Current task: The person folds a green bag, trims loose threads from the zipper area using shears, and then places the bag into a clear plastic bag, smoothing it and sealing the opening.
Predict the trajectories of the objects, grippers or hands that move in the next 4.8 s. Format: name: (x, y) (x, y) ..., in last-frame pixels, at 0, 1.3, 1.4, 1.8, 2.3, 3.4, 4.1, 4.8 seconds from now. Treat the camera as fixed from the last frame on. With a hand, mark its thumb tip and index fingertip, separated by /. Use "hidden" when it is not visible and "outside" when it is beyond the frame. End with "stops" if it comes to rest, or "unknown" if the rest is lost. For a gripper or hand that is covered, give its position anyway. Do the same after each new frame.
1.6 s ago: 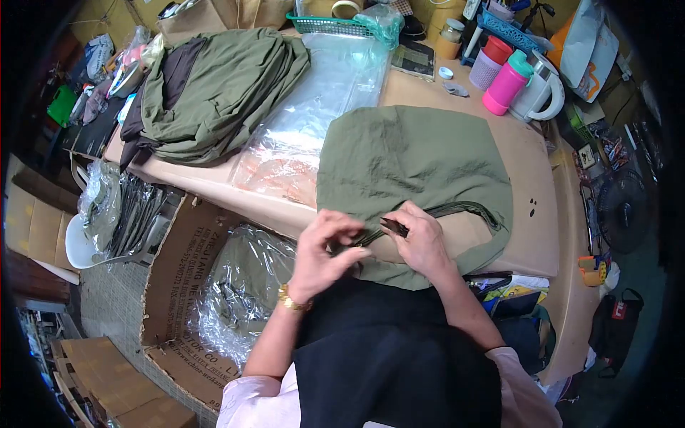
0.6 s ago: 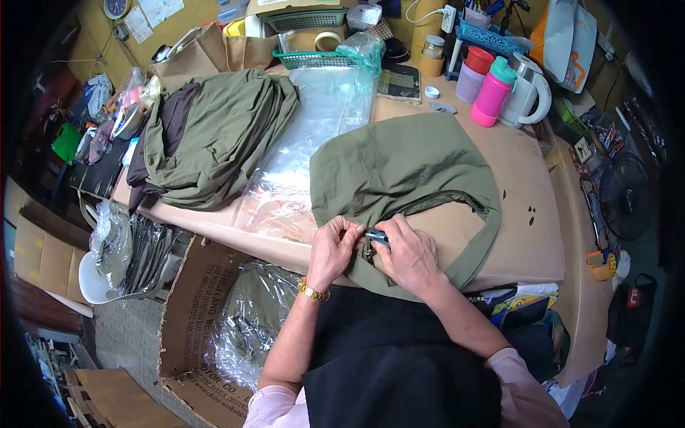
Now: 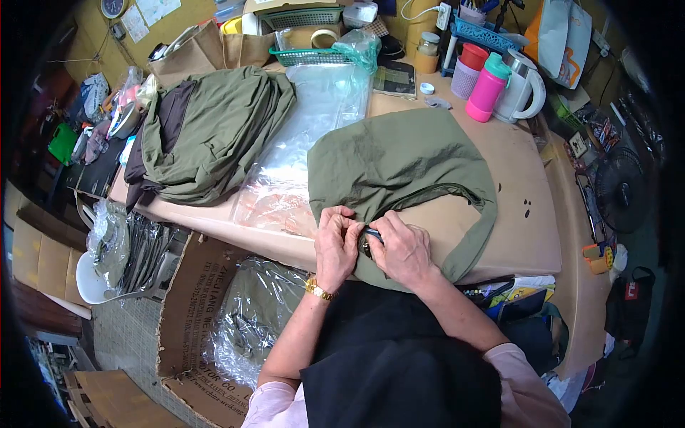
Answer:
olive green shoulder bag: (398, 166) (400, 177) (397, 177) (402, 181) (414, 181) (397, 184) (386, 184) (396, 185)
small black thread snips: (374, 233) (433, 225) (433, 231) (431, 253) (430, 255) (429, 255) (430, 256) (455, 231)
left hand: (357, 221)/(353, 224) (395, 255)/(379, 213) (388, 249)/(373, 214) (401, 232)/(390, 234) (406, 218)/(399, 208) (397, 212)/(398, 195) (402, 222)/(397, 215) (413, 253)/(409, 248)
right hand: (373, 236)/(378, 228) (443, 227)/(436, 212) (442, 231)/(435, 217) (442, 249)/(434, 233) (442, 255)/(431, 234) (436, 251)/(428, 234) (436, 252)/(426, 236) (452, 230)/(449, 222)

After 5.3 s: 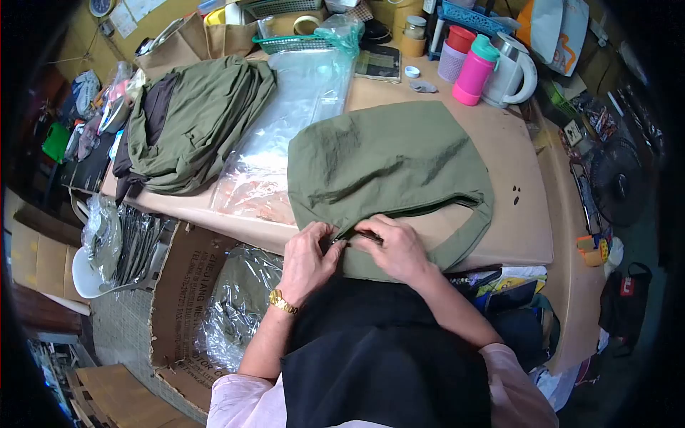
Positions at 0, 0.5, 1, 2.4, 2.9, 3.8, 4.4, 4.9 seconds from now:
olive green shoulder bag: (387, 169) (395, 173) (397, 174) (397, 179) (399, 133) (407, 134) (395, 143) (400, 144)
small black thread snips: (369, 235) (361, 262) (363, 262) (502, 117) (464, 169) (390, 181) (401, 205) (352, 183)
left hand: (338, 243)/(327, 226) (342, 253)/(333, 233) (345, 258)/(337, 240) (293, 110)/(293, 127) (345, 181)/(344, 164) (343, 213)/(336, 209) (318, 194)/(338, 185) (338, 197)/(344, 185)
right hand: (363, 238)/(362, 226) (351, 261)/(359, 244) (366, 258)/(359, 247) (480, 109)/(486, 114) (449, 166)/(453, 161) (373, 184)/(375, 183) (381, 207)/(389, 198) (339, 189)/(354, 174)

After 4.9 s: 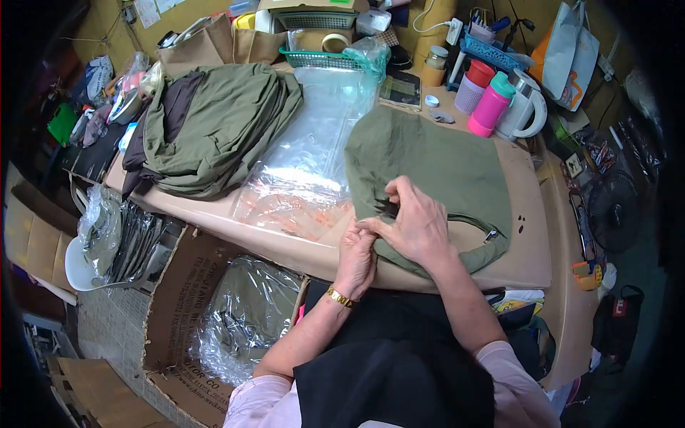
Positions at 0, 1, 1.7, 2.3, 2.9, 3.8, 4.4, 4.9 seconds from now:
olive green shoulder bag: (433, 173) (444, 174) (430, 176) (425, 179) (429, 170) (432, 182) (418, 186) (419, 187)
small black thread snips: (390, 207) (389, 183) (426, 224) (431, 229) (469, 236) (493, 234) hidden hidden
left hand: (369, 218)/(374, 207) (360, 224)/(374, 204) (359, 215)/(368, 209) (406, 242)/(404, 237) (347, 197)/(357, 188) (302, 217)/(321, 205) (347, 117)/(340, 118) (391, 194)/(391, 167)
right hand: (377, 211)/(391, 198) (372, 186)/(385, 182) (408, 232)/(421, 229) (416, 240)/(425, 234) (461, 235)/(468, 238) (483, 235)/(484, 236) (483, 148)/(486, 150) (446, 122)/(443, 118)

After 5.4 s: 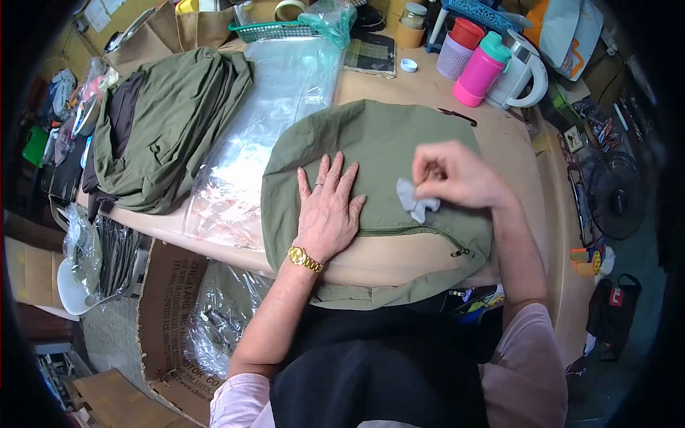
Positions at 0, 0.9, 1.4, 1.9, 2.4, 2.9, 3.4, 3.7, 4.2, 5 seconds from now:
olive green shoulder bag: (375, 180) (376, 179) (383, 180) (392, 182) (394, 189) (388, 185) (388, 189) (406, 210) (393, 199) (397, 204)
small grey wiping cloth: (415, 200) (389, 221) (364, 221) (379, 233) (395, 247) (369, 213) (383, 221) (432, 110) (407, 88) (407, 88)
left hand: (356, 192)/(351, 161) (347, 193)/(352, 165) (348, 193)/(353, 166) (352, 195)/(356, 169) (363, 234)/(360, 223) (360, 219)/(353, 217) (359, 219)/(352, 218) (349, 193)/(339, 177) (303, 119)/(301, 134) (294, 252)/(272, 217)
right hand: (419, 189)/(423, 185) (403, 222)/(402, 224) (375, 227)/(374, 227) (409, 224)/(406, 225) (407, 251)/(405, 250) (384, 225)/(388, 226) (394, 233)/(391, 231) (439, 112)/(437, 110) (477, 161)/(478, 160) (496, 247)/(502, 236)

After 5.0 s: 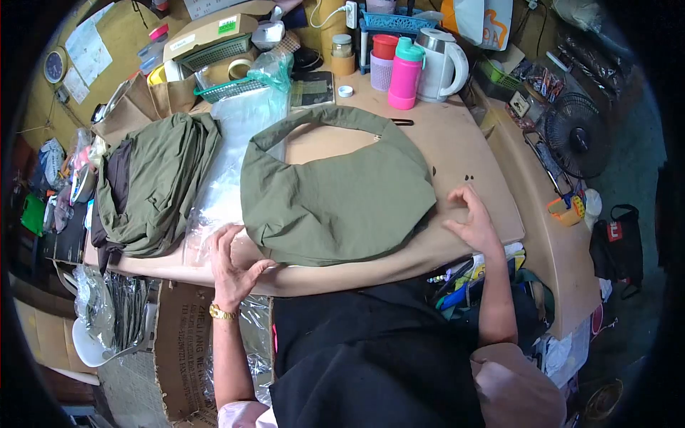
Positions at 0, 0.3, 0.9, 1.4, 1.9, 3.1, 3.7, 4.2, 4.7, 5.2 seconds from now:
olive green shoulder bag: (340, 201) (341, 201) (338, 214) (338, 209) (347, 203) (347, 213) (344, 217) (345, 215) (354, 216) (351, 215)
left hand: (268, 256)/(246, 230) (253, 214)/(250, 215) (306, 255)/(292, 201) (277, 250)/(278, 252) (270, 246)/(268, 237) (263, 264)/(262, 255) (259, 279)/(263, 255) (313, 240)/(287, 210) (272, 154)/(263, 138) (266, 163)/(253, 158)
right hand: (444, 215)/(445, 204) (437, 182)/(435, 174) (407, 227)/(406, 187) (427, 224)/(425, 223) (428, 197)/(426, 190) (442, 228)/(442, 226) (466, 230)/(456, 220) (381, 221)/(391, 189) (406, 130)/(414, 114) (413, 155)/(420, 148)

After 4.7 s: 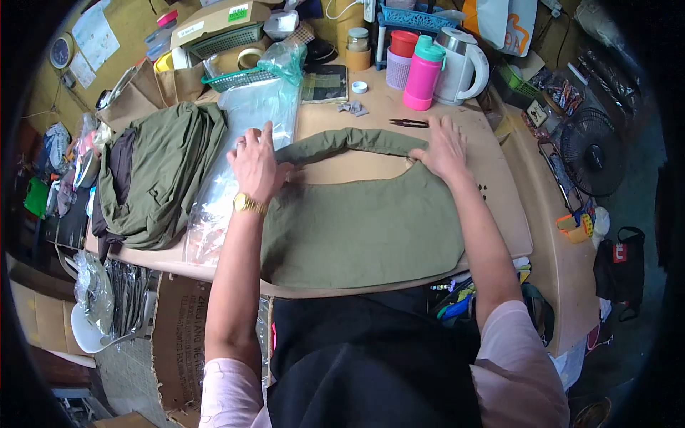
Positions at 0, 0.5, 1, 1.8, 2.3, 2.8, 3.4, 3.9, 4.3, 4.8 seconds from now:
olive green shoulder bag: (362, 223) (359, 219) (349, 217) stops
clear plastic bag: (230, 169) (230, 169) (230, 169) (230, 169) (237, 176) (231, 176) (237, 174) (237, 175) (232, 171) (198, 240)
left hand: (279, 153)/(270, 135) (272, 160)/(259, 154) (282, 267)/(285, 270) (336, 274)/(314, 222) (207, 235)/(201, 232) (228, 197)/(214, 170) (213, 179)/(211, 180) (207, 195)/(203, 176) (196, 230)/(188, 210) (152, 303)/(165, 297)
right hand: (422, 135)/(431, 119) (427, 160)/(434, 153) (410, 217)/(415, 188) (384, 231)/(386, 191) (306, 240)/(303, 196) (213, 216)/(211, 211) (219, 263)/(210, 253) (215, 212)/(212, 180) (205, 232)/(198, 207) (213, 233)/(204, 216)

